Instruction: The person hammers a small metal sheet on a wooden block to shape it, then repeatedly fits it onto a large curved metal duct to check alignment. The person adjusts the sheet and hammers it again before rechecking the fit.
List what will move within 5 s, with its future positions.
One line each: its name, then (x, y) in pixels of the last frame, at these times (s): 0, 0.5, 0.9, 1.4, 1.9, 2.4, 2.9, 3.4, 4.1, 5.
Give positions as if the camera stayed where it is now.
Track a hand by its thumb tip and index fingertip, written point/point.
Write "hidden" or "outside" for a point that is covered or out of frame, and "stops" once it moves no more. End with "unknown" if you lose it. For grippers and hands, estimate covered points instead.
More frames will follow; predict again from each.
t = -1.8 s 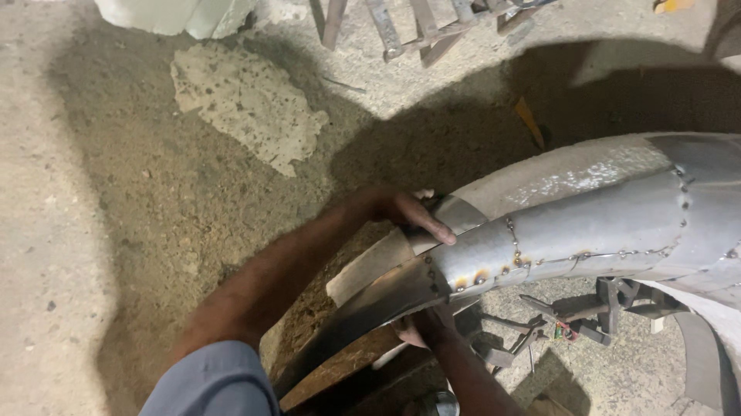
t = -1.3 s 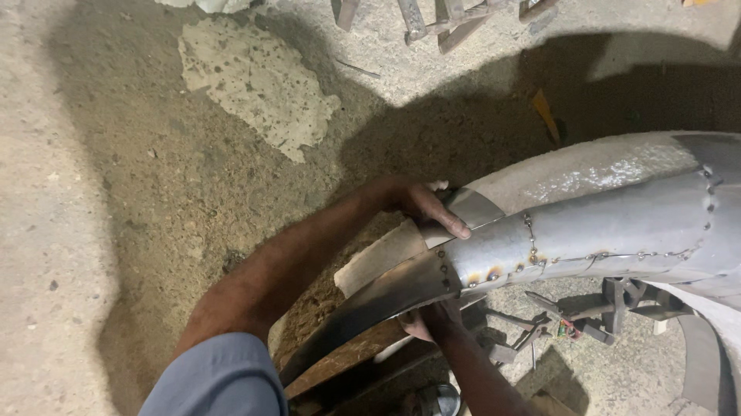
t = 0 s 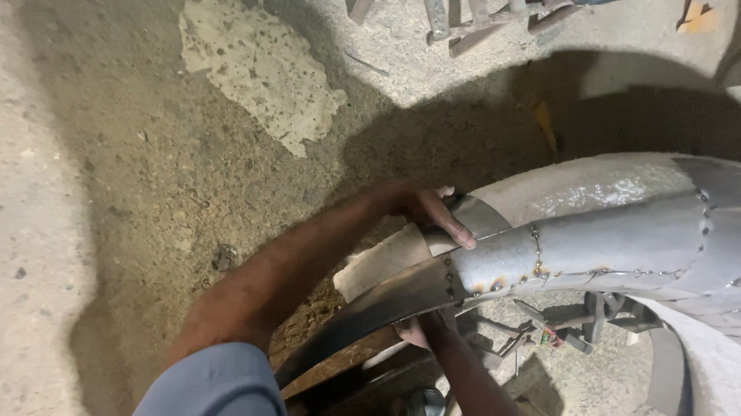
left hand: (467, 243)/(448, 199) (473, 246)/(450, 198) (476, 246)/(454, 196) (479, 251)/(476, 222) (473, 251)/(457, 221) (470, 247)/(460, 228) (473, 249)/(449, 204) (468, 244)/(449, 207) (463, 247)/(458, 208) (464, 248)/(443, 207)
right hand: (395, 319)/(396, 292) (398, 323)/(404, 298) (403, 324)/(406, 297) (403, 325)/(404, 304) (392, 325)/(397, 297) (396, 323)/(401, 301) (396, 325)/(400, 296) (394, 322)/(400, 298) stops

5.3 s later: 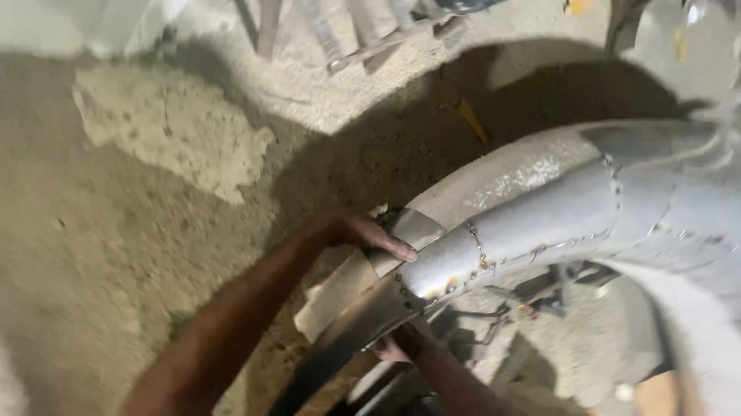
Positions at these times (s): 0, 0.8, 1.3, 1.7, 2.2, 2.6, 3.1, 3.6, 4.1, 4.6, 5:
small curved metal sheet: (412, 231) (356, 229) (354, 224) (351, 225) (347, 222) (344, 198) (474, 361) outside outside outside outside
left hand: (409, 259)/(400, 221) (357, 252)/(336, 205) (357, 248)/(339, 202) (353, 247)/(343, 206) (349, 244)/(340, 207) (349, 229)/(335, 158) outside/(475, 296) outside/(504, 386) (525, 377)/(480, 376) (520, 373)/(490, 369) (521, 372)/(518, 378)
right hand: (371, 340)/(363, 312) (335, 332)/(330, 317) (332, 323)/(324, 309) (333, 323)/(326, 313) (327, 328)/(325, 330) (332, 320)/(329, 318) (422, 397)/(415, 372) outside outside outside outside

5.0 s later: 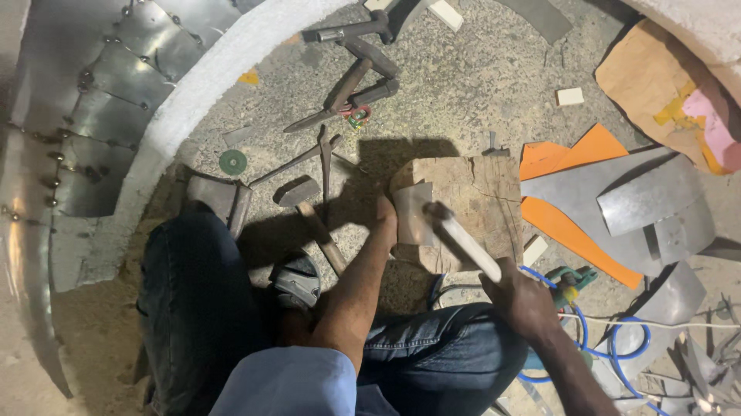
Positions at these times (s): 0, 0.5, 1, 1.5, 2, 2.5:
ball-peen hammer with white handle: (467, 243) (468, 239) (468, 229) (486, 249) (471, 239) (490, 264)
left hand: (369, 168)/(399, 172) (361, 169)/(383, 181) (367, 175)/(386, 192) (373, 176)/(402, 185) (368, 172)/(397, 184) (362, 169)/(388, 185)
right hand: (487, 282)/(501, 273) (482, 274)/(502, 267) (498, 254)/(507, 250) (491, 266)/(504, 252) (489, 270)/(504, 269) (497, 285)/(509, 276)

